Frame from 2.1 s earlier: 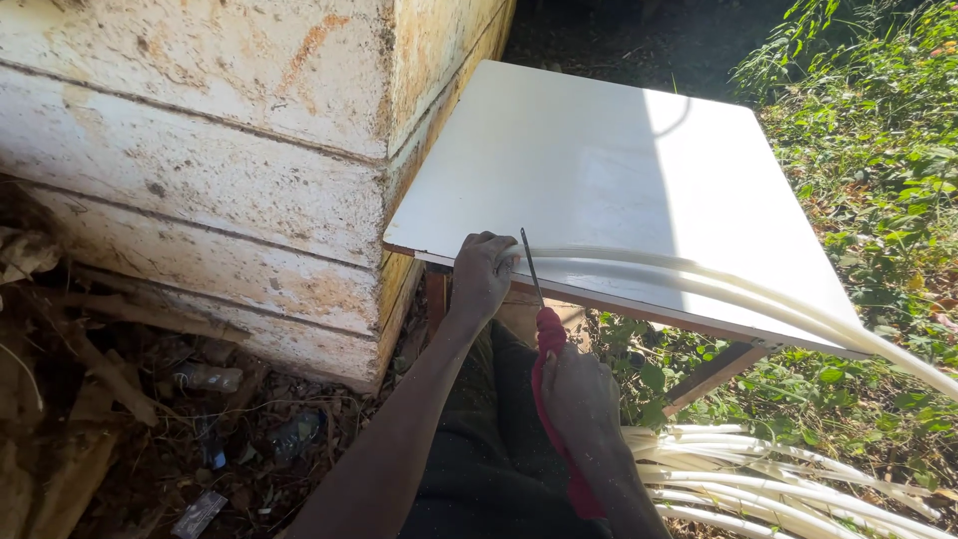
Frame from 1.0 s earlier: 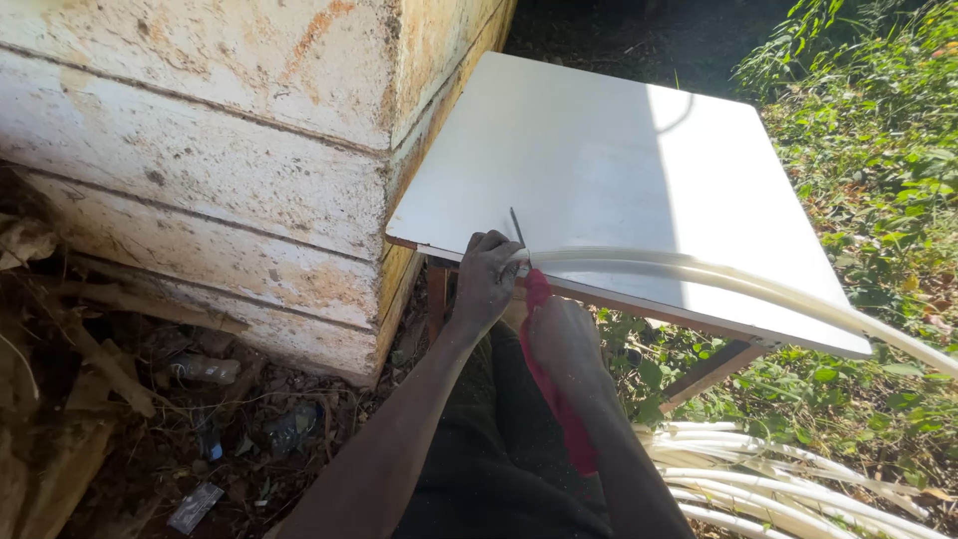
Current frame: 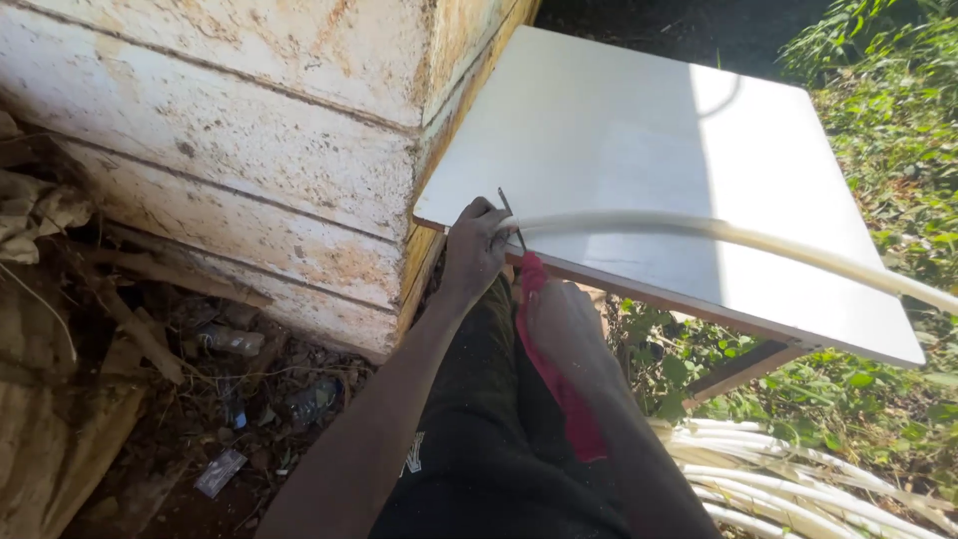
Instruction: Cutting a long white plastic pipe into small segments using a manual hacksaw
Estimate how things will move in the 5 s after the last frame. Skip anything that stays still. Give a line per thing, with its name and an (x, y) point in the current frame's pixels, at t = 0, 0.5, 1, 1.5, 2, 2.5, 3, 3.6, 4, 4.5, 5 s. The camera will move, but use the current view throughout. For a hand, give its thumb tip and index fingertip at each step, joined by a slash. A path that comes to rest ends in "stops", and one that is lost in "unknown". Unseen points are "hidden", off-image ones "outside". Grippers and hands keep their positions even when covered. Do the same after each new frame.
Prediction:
hacksaw blade with red cloth handle: (533, 287) (524, 269) (535, 296) (536, 297) (534, 297) (552, 283) (557, 212) stops
long white plastic pipe: (733, 235) (722, 229) (706, 211) (713, 212) (705, 210) (711, 225) (709, 229) (716, 218) (716, 199) stops
short white pipe segment: hidden hidden hidden hidden hidden (476, 205) (469, 228) (474, 239) (486, 272) (485, 271) (479, 265)
left hand: (517, 218)/(515, 219) (509, 214)/(506, 215) (507, 215)/(501, 214) (509, 219)/(501, 215) (508, 217)/(502, 218) (483, 195)/(484, 201) (466, 215)/(483, 228) (463, 226)/(496, 238) (494, 273)/(494, 270) (503, 276)/(484, 258) (471, 254)/(491, 269)
right hand: (532, 296)/(543, 314) (521, 276)/(528, 302) (535, 310)/(543, 327) (534, 312)/(545, 327) (535, 310)/(543, 328) (547, 299)/(561, 316) (552, 216)/(561, 219) (554, 222)/(561, 218) (554, 221)/(564, 222) stops

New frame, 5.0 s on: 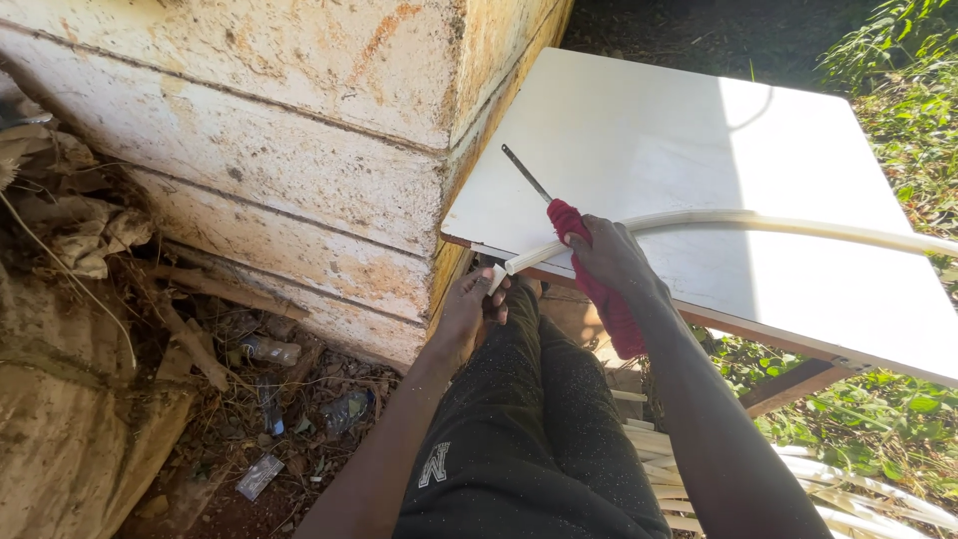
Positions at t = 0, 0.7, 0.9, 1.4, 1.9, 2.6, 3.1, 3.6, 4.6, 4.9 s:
hacksaw blade with red cloth handle: (572, 232) (568, 230) (570, 230) (570, 230) (569, 229) (568, 228) (573, 226) (573, 226) (599, 230) (597, 230)
long white plastic pipe: (733, 219) (729, 213) (727, 220) (726, 216) (729, 218) (730, 217) (735, 237) (741, 238) (741, 252) (738, 252)
left hand: (487, 269)/(507, 284) (483, 261)/(489, 284) (477, 260)/(496, 304) (484, 254)/(493, 277) (497, 276)/(489, 262) (501, 266)/(502, 281) (463, 265)/(489, 296) (514, 234)/(498, 242) (543, 247)/(539, 225) (542, 248)/(539, 228)
right hand: (563, 234)/(579, 244) (564, 233)/(577, 239) (564, 232)/(576, 238) (564, 232)/(577, 237) (564, 231)/(577, 239) (563, 232)/(575, 234) (568, 226)/(578, 236) (569, 226)/(579, 232) (593, 233)/(607, 230) (593, 232)/(605, 233)

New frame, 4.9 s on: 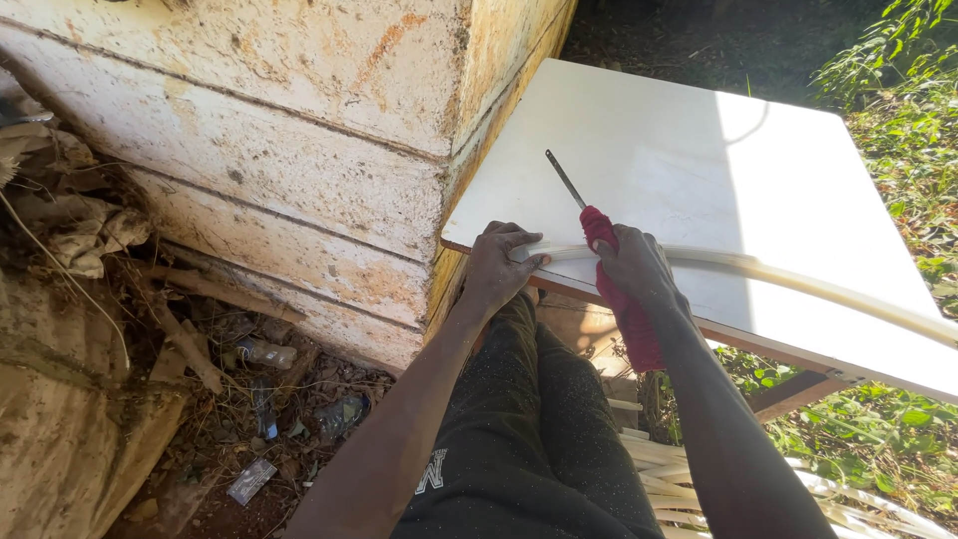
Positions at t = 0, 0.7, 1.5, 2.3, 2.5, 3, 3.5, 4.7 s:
hacksaw blade with red cloth handle: (600, 240) (569, 294) (562, 285) (563, 295) (565, 292) stops
right hand: (597, 241)/(608, 243) (569, 303)/(581, 308) (568, 299)/(576, 297) (567, 311)/(575, 308) (564, 308)/(574, 307) stops

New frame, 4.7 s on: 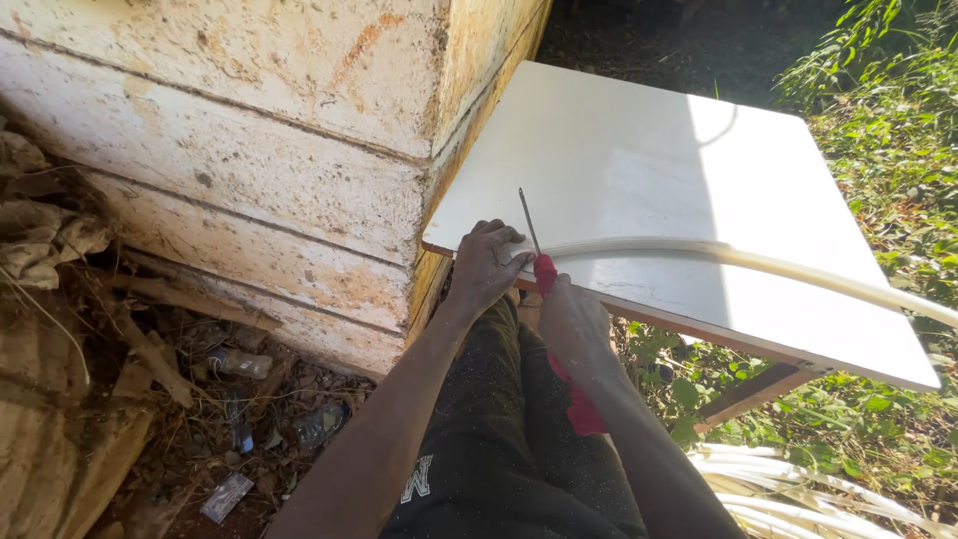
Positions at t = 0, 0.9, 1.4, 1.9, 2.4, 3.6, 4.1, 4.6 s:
hacksaw blade with red cloth handle: (548, 284) (567, 316) (548, 281) (559, 302) (577, 327) (561, 330) (537, 293) (543, 337)
long white plastic pipe: (726, 253) (722, 251) (728, 257) (723, 257) (735, 259) (808, 298) (808, 298) (818, 315)
short white pipe segment: hidden hidden hidden hidden hidden (515, 237) outside hidden
left hand: (530, 251)/(526, 240) (527, 248)/(525, 238) (530, 252)/(525, 241) (531, 252)/(526, 240) (531, 248)/(529, 236) (525, 239)/(523, 228) outside (604, 274)/(610, 260)
right hand: (550, 302)/(560, 300) (567, 329)/(575, 331) (550, 297)/(557, 294) (557, 323)/(565, 317) (573, 348)/(585, 345) (561, 348)/(569, 351) (597, 368)/(603, 365) (528, 341)/(534, 338)

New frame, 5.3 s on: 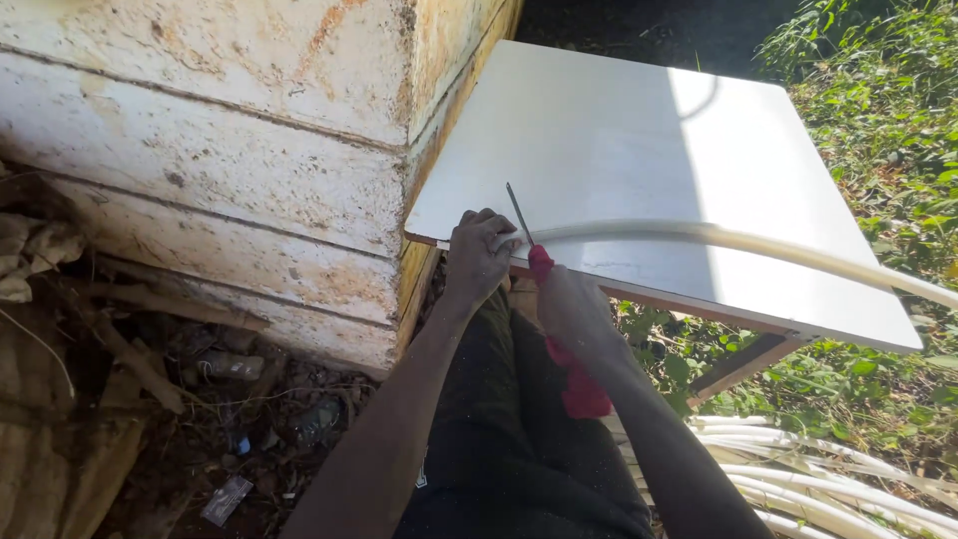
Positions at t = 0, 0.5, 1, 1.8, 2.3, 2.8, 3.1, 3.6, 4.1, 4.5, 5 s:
hacksaw blade with red cloth handle: (545, 277) (570, 304) (551, 270) (563, 322) (545, 315) (523, 287) (525, 287) (541, 305) (547, 310) (536, 305) (526, 303)
long white plastic pipe: (718, 235) (722, 247) (742, 245) (747, 255) (726, 234) (708, 225) (712, 239) (716, 253) (722, 244) (716, 230) (704, 209)
left hand: (518, 235)/(517, 233) (526, 239)/(526, 238) (531, 244)/(531, 241) (533, 248)/(528, 239) (505, 238)/(500, 235) (499, 237)/(492, 239) (507, 238)/(500, 240) (508, 243)/(504, 242) (513, 231)/(509, 233) (492, 249)/(492, 253) (470, 237)/(485, 259)
right hand: (546, 295)/(553, 295) (571, 325)/(575, 320) (543, 281)/(547, 284) (558, 341)/(568, 345) (544, 327)/(558, 328) (524, 299)/(533, 304) (517, 294)/(525, 293) (537, 326)/(548, 336) (541, 318)/(557, 329) (536, 314)/(548, 317) (525, 312)/(537, 318)

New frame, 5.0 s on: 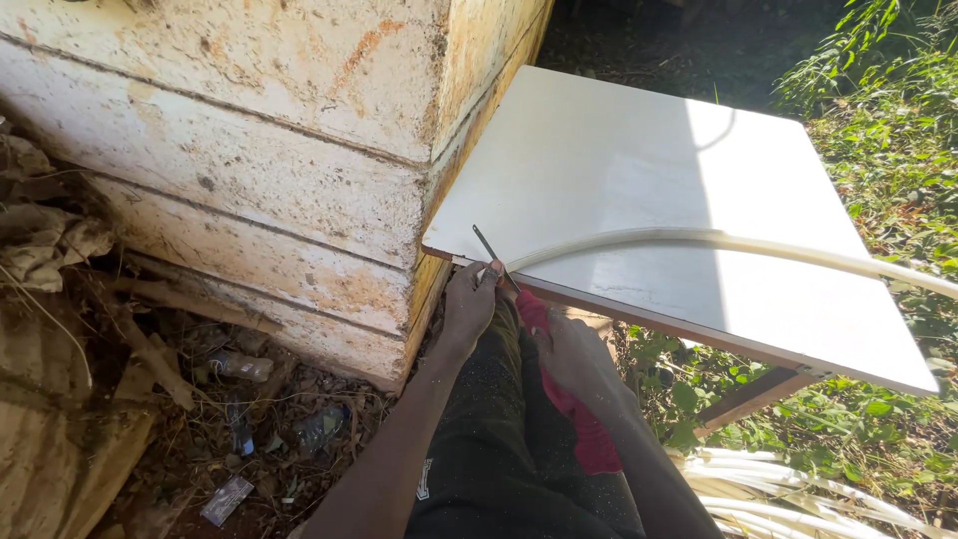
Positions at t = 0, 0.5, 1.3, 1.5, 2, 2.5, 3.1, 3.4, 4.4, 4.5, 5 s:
hacksaw blade with red cloth handle: (539, 322) (535, 333) (533, 346) (525, 341) (509, 336) (497, 334) (508, 352) (496, 314) (524, 365) (524, 357) (505, 354)
long white plastic pipe: (718, 240) (706, 233) (704, 266) (693, 236) (674, 199) (668, 206) (678, 228) (682, 231) (692, 239) (696, 232) (668, 212)
left hand: (489, 255)/(501, 277) (481, 251)/(498, 271) (467, 246)/(472, 268) (446, 256)/(453, 277) (433, 270)/(450, 282) (426, 260)/(446, 266) (456, 272)/(461, 285) (462, 280)/(469, 296) (459, 274)/(472, 301) (454, 271)/(472, 299) (420, 286)/(447, 297)
right hand: (537, 331)/(549, 337) (536, 348)/(548, 346) (539, 363)/(545, 345) (529, 353)/(538, 362) (512, 350)/(522, 349) (501, 353)/(509, 337) (507, 372)/(515, 346) (491, 315)/(503, 303) (525, 380)/(539, 363) (524, 369)/(537, 351) (494, 365)/(515, 348)

